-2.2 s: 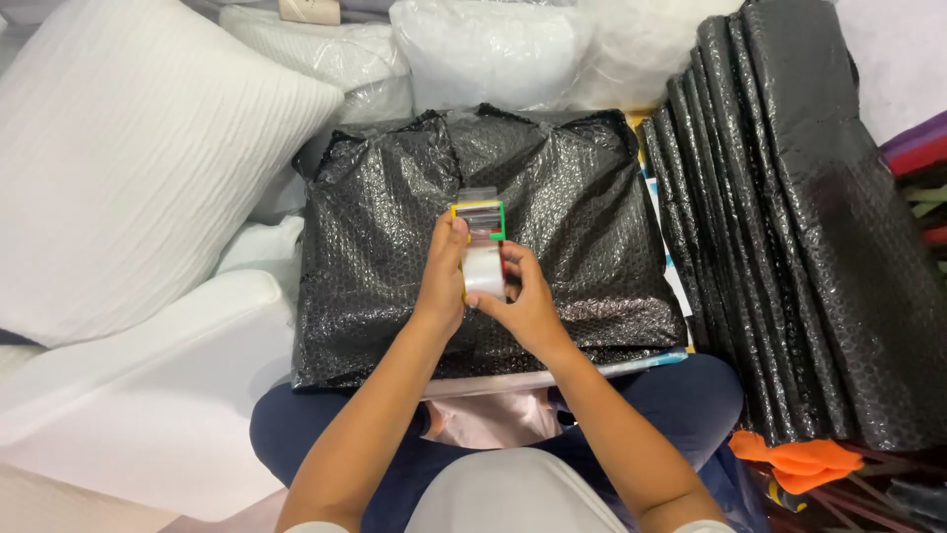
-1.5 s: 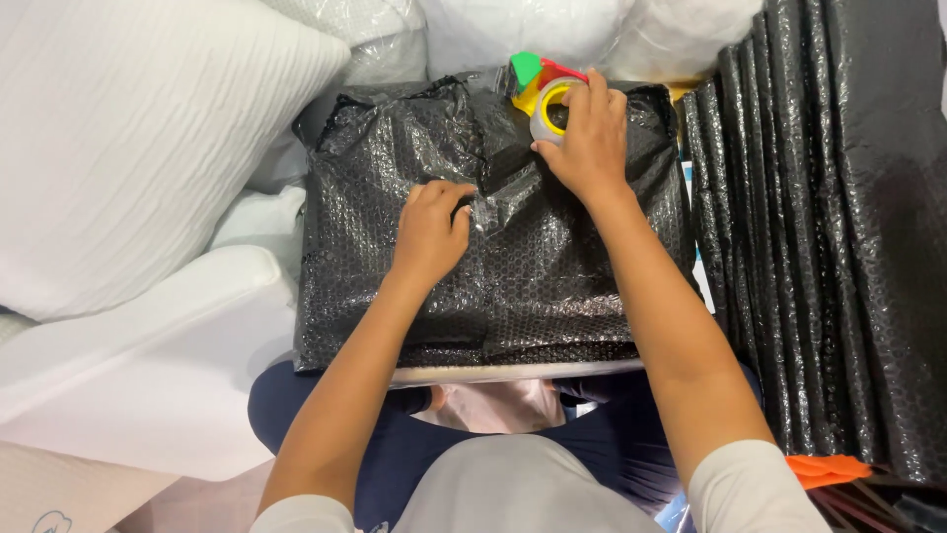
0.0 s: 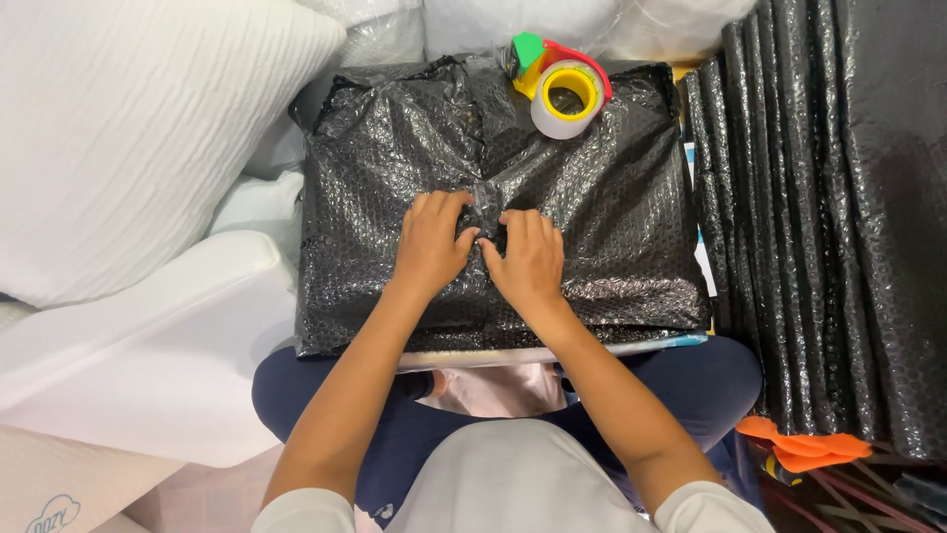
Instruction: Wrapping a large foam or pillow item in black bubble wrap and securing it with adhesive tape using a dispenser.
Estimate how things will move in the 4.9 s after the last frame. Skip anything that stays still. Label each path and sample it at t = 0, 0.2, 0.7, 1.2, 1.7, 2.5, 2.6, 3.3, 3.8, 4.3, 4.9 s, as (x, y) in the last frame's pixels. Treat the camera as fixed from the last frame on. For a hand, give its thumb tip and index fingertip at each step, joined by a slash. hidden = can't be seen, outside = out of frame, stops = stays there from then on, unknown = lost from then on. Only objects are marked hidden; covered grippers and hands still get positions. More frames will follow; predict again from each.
yellow, red and green tape dispenser: (562, 89) (562, 89) (562, 89) (562, 89) (562, 89) (562, 89) (562, 89) (562, 89) (562, 89) (571, 91) (568, 204)
left hand: (472, 232)/(471, 202) (479, 232)/(467, 203) (486, 231)/(464, 198) (487, 235)/(458, 194) (488, 245)/(460, 204) (491, 279)/(489, 240) (490, 277)/(490, 245) (481, 231)/(485, 214) (489, 216)/(488, 220) (488, 218)/(486, 223) (486, 223)/(487, 224)
right hand: (482, 244)/(501, 222) (503, 234)/(502, 218) (500, 226)/(498, 215) (501, 220)/(500, 216) (508, 215)/(508, 210) (501, 239)/(505, 216) (499, 245)/(502, 217) (504, 249)/(495, 230) (513, 227)/(514, 218) (549, 125)/(599, 68) (545, 233)/(603, 203)

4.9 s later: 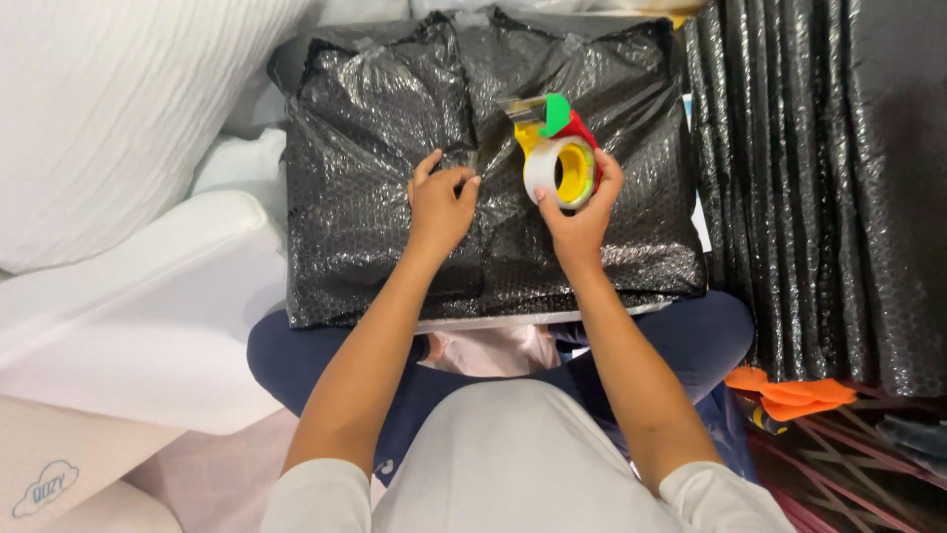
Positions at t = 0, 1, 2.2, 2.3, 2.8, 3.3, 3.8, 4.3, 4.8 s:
yellow, red and green tape dispenser: (559, 155) (608, 59) (604, 66) stops
small piece of clear tape: hidden hidden hidden hidden (497, 165) (508, 157) (501, 136) (478, 199) (503, 207)
left hand: (474, 179)/(476, 180) (490, 207)/(465, 155) (488, 201)/(471, 173) (486, 206)/(478, 178) (489, 208)/(487, 184) (489, 210)/(488, 188) (487, 216)/(488, 193) (466, 142)/(469, 115) (481, 126)/(474, 128)
right hand: (536, 188)/(597, 153) (571, 88)/(652, 59) (481, 176)/(491, 176) (486, 175)/(492, 174) (507, 168)/(507, 171) (528, 163)/(531, 172) (512, 151)/(515, 156) (481, 200)/(487, 207) (502, 208)/(504, 216)

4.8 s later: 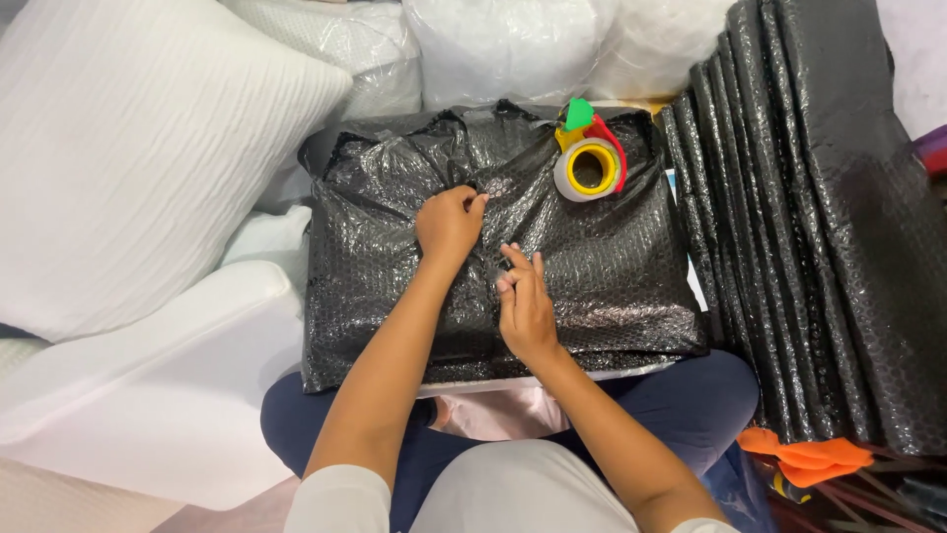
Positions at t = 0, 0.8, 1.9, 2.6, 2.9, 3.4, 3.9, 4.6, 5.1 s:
small piece of clear tape: (503, 278) (521, 275) (501, 271) (509, 226) (515, 224) (500, 211) (493, 218) stops
left hand: (481, 203)/(475, 205) (500, 282)/(484, 242) (494, 231)/(477, 196) (491, 237)/(487, 196) (486, 233)/(483, 209) (479, 216)/(484, 197) (487, 214)/(492, 214) (485, 212)/(486, 217) (472, 197)/(476, 204)
right hand: (502, 278)/(504, 285) (522, 274)/(522, 279) (499, 271)/(507, 275) (513, 231)/(515, 233) (516, 229)/(518, 232) (503, 220)/(507, 221) (497, 230)/(501, 225) (494, 229)/(495, 222) (501, 221)/(503, 221)

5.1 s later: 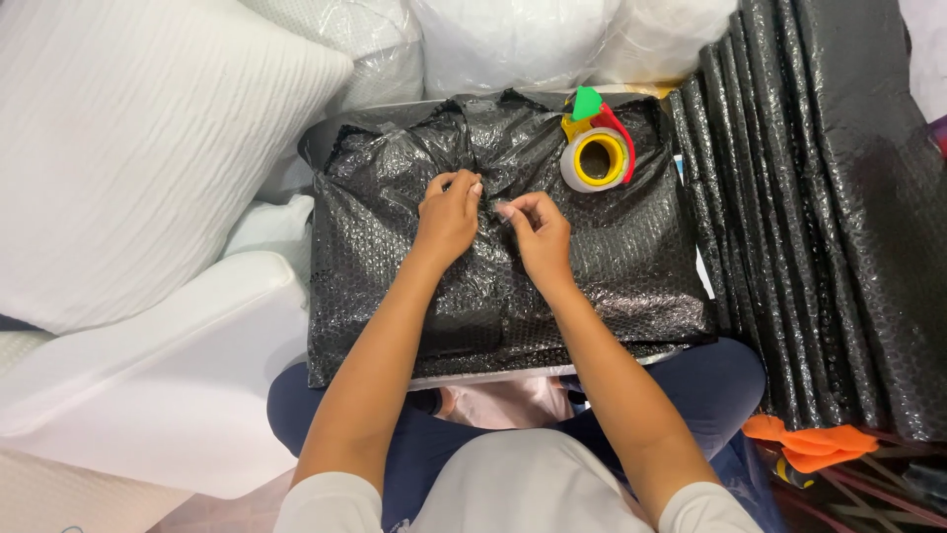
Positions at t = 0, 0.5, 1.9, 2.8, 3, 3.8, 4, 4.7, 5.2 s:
small piece of clear tape: (500, 210) (510, 179) (506, 159) (475, 170) (470, 180) (546, 205) (541, 224) (483, 278) (485, 301)
left hand: (476, 185)/(480, 193) (494, 219)/(489, 191) (513, 255)/(497, 212) (506, 254)/(499, 213) (505, 255)/(499, 214) (508, 253)/(494, 204) (499, 243)/(485, 193) (482, 266)/(462, 229) (482, 285)/(482, 271)
right hand: (505, 209)/(507, 209) (518, 179)/(517, 183) (510, 161)/(515, 163) (477, 175)/(483, 177) (469, 183)/(482, 174) (555, 206)/(547, 195) (547, 225)/(543, 215) (483, 281)/(484, 273) (485, 297)/(484, 292)

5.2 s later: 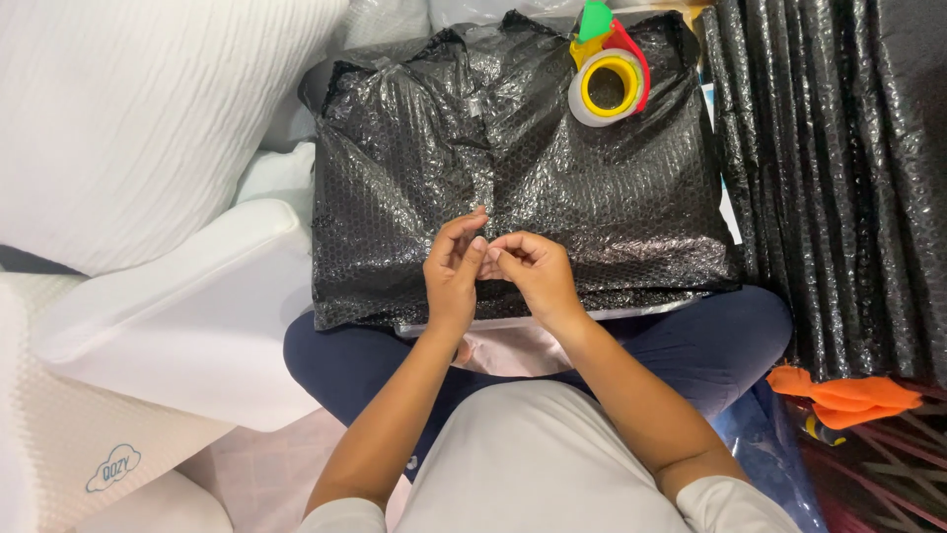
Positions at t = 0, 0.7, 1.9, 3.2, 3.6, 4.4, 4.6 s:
small piece of clear tape: (490, 255) (488, 274) (496, 239) (488, 191) (500, 196) (499, 205) (497, 206)
left hand: (484, 238)/(484, 222) (491, 276)/(494, 280) (493, 235)/(489, 236) (485, 203)/(484, 183) (484, 207)/(485, 190) (493, 205)/(491, 210) (490, 208)/(488, 215)
right hand: (491, 251)/(490, 245) (498, 272)/(495, 273) (493, 280)/(496, 250) (487, 276)/(495, 244) (527, 243)/(515, 225) (512, 220)/(506, 204) (509, 221)/(499, 204)

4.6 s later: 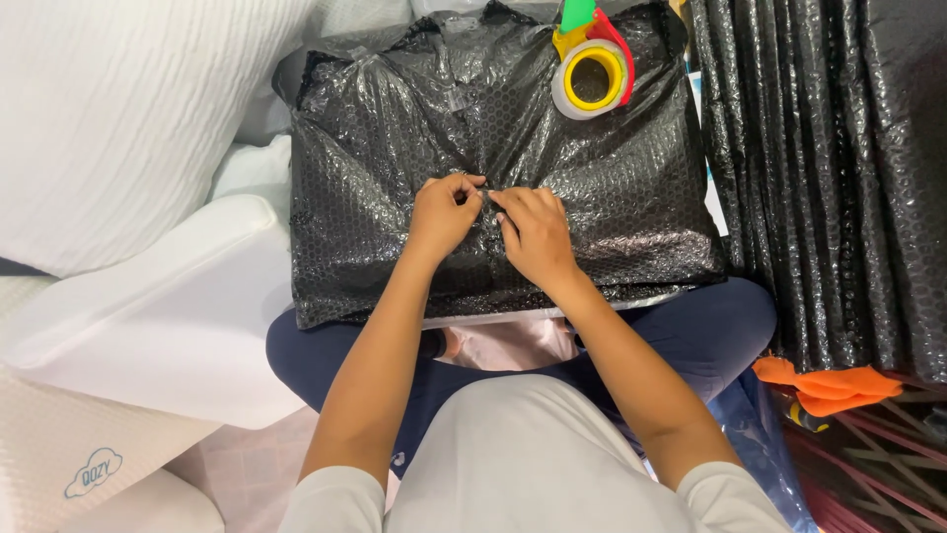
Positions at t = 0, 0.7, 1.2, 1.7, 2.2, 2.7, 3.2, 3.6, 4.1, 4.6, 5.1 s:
yellow, red and green tape dispenser: (593, 62) (593, 62) (593, 62) (593, 62) (593, 62) (593, 62) (592, 55) (520, 183) (503, 257) (492, 278) (485, 282)
left hand: (480, 198)/(479, 206) (477, 201)/(477, 208) (469, 204)/(473, 195) (474, 242)/(470, 197) (488, 263)/(486, 218) (491, 261)/(488, 215) (468, 217)/(457, 173) (492, 192)/(477, 160) (515, 272)/(489, 203) (495, 245)/(506, 219) (508, 253)/(506, 244)
right hand: (500, 211)/(489, 194) (498, 221)/(485, 208) (498, 224)/(484, 206) (506, 235)/(488, 204) (501, 260)/(493, 221) (530, 231)/(533, 202) (562, 108)/(586, 95) (531, 232)/(542, 236) (528, 197)/(531, 181) (523, 228)/(528, 228) (529, 219)/(532, 227)

